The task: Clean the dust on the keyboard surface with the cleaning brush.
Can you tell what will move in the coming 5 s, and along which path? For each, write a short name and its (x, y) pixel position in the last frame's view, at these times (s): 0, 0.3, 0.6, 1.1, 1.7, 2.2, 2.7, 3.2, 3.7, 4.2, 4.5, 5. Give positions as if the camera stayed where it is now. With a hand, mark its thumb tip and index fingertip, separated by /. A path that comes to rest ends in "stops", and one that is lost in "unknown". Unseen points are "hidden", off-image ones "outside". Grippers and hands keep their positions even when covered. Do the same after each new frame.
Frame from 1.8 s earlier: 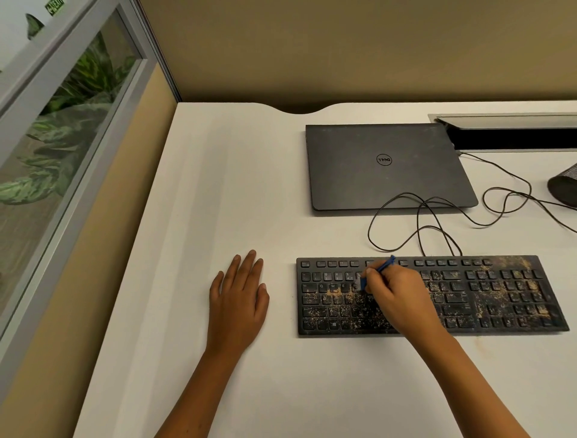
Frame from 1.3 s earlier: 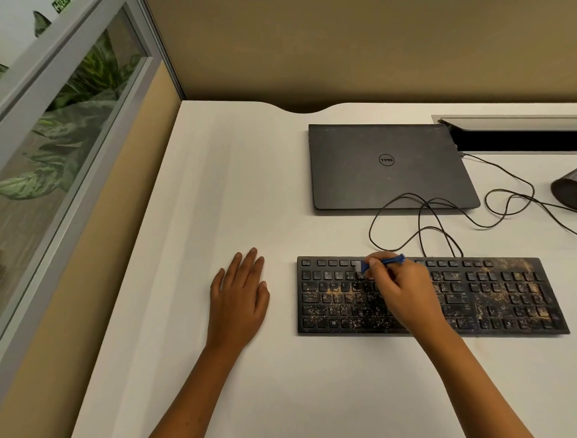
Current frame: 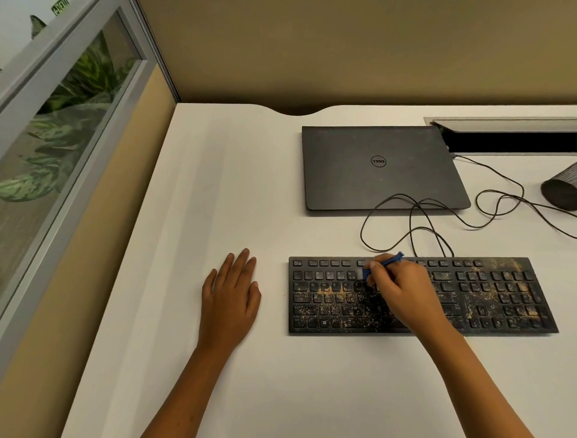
small blue cleaning brush: (380, 265) (380, 268) (389, 265) (388, 264) (394, 263) (383, 263) (391, 267) (401, 269) (410, 261) (402, 275) (409, 270) (418, 269)
right hand: (373, 261)/(374, 283) (372, 263)/(373, 286) (382, 259)/(378, 278) (382, 260)/(376, 276) (387, 258)/(386, 281) (378, 261)/(374, 278) (384, 264)/(377, 278) (394, 264)/(392, 282) (402, 259)/(396, 277) (396, 266)/(392, 285) (402, 266)/(392, 278) (409, 263)/(401, 280)

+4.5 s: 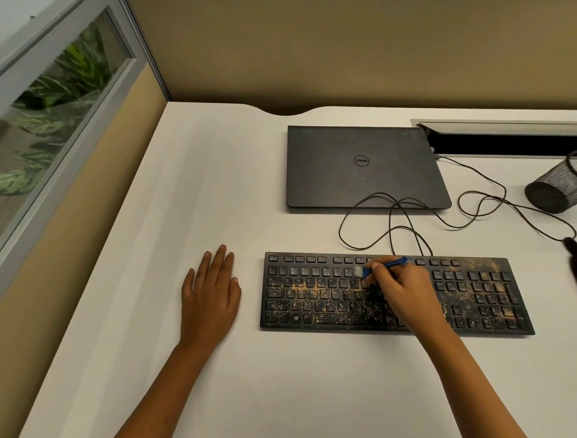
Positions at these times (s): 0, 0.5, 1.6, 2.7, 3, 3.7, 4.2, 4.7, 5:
small blue cleaning brush: (381, 266) (391, 265) (388, 261) (405, 262) (400, 267) (401, 266) (394, 272) (417, 263) (412, 266)
right hand: (375, 262)/(365, 274) (381, 259)/(374, 277) (382, 256)/(382, 278) (396, 257)/(386, 276) (392, 260)/(385, 280) (392, 261)/(391, 280) (385, 266)/(383, 282) (405, 258)/(394, 273) (404, 260)/(399, 280)

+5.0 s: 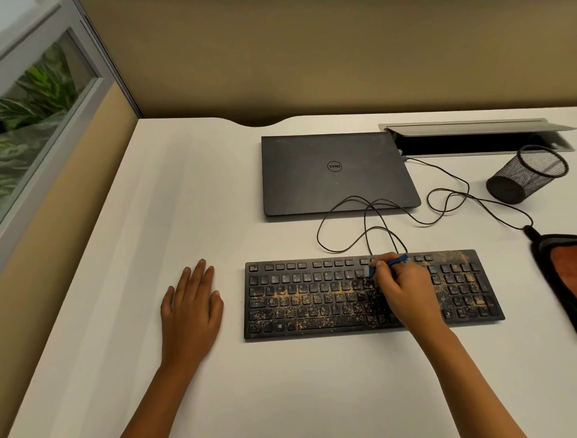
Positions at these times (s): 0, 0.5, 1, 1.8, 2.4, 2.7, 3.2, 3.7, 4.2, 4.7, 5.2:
small blue cleaning brush: (387, 265) (384, 264) (393, 262) (396, 266) (399, 264) (405, 264) (402, 270) (410, 262) (409, 268) (415, 264) (416, 268)
right hand: (379, 259)/(377, 279) (376, 261)/(377, 283) (385, 258)/(379, 276) (391, 263)/(382, 270) (393, 261)/(388, 271) (395, 260)/(388, 274) (394, 264)/(388, 280) (400, 259)/(397, 273) (402, 264)/(401, 284) (405, 262)/(398, 269) (406, 263)/(397, 268)

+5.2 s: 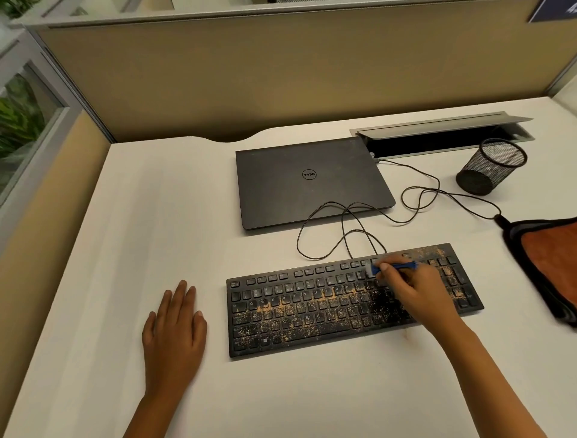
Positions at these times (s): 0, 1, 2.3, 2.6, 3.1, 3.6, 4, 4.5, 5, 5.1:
small blue cleaning brush: (392, 267) (411, 265) (239, 288) (243, 292) (306, 284) (379, 270) (403, 267) (406, 266) stops
right hand: (383, 264)/(375, 270) (404, 261)/(398, 276) (233, 294)/(229, 287) (239, 297)/(234, 292) (303, 288)/(297, 284) (374, 274)/(369, 270) (400, 267)/(395, 266) (401, 265)/(402, 274) (403, 270)/(403, 281) (403, 266)/(403, 277)

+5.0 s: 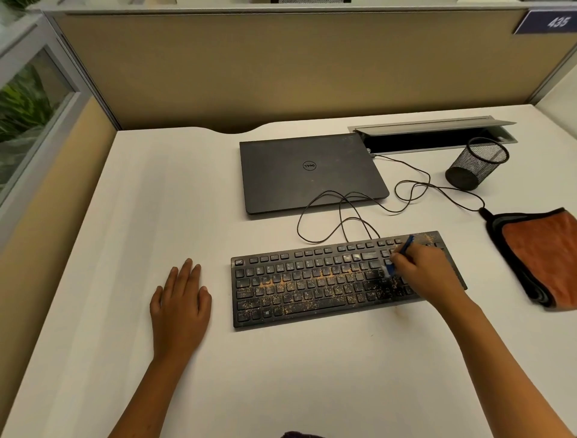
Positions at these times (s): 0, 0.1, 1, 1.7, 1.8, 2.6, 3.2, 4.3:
small blue cleaning brush: (399, 254) (400, 250) (401, 248) (248, 268) (247, 276) (266, 268) (264, 264) (261, 271)
right hand: (395, 251)/(395, 262) (395, 247)/(395, 257) (393, 246)/(389, 250) (249, 266)/(244, 271) (248, 272)/(244, 274) (264, 265)/(261, 269) (260, 258)/(260, 273) (261, 263)/(262, 277)

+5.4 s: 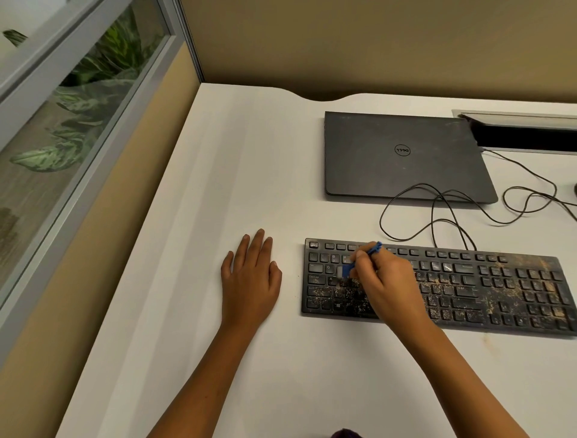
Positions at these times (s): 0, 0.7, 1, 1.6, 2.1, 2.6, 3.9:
small blue cleaning brush: (360, 259) (351, 255) (347, 262) (345, 260) (354, 260) (356, 266) (374, 261)
right hand: (360, 250)/(354, 266) (353, 245)/(343, 260) (347, 253)/(342, 271) (344, 255)/(337, 269) (355, 252)/(345, 264) (354, 259)/(351, 275) (372, 255)/(360, 266)

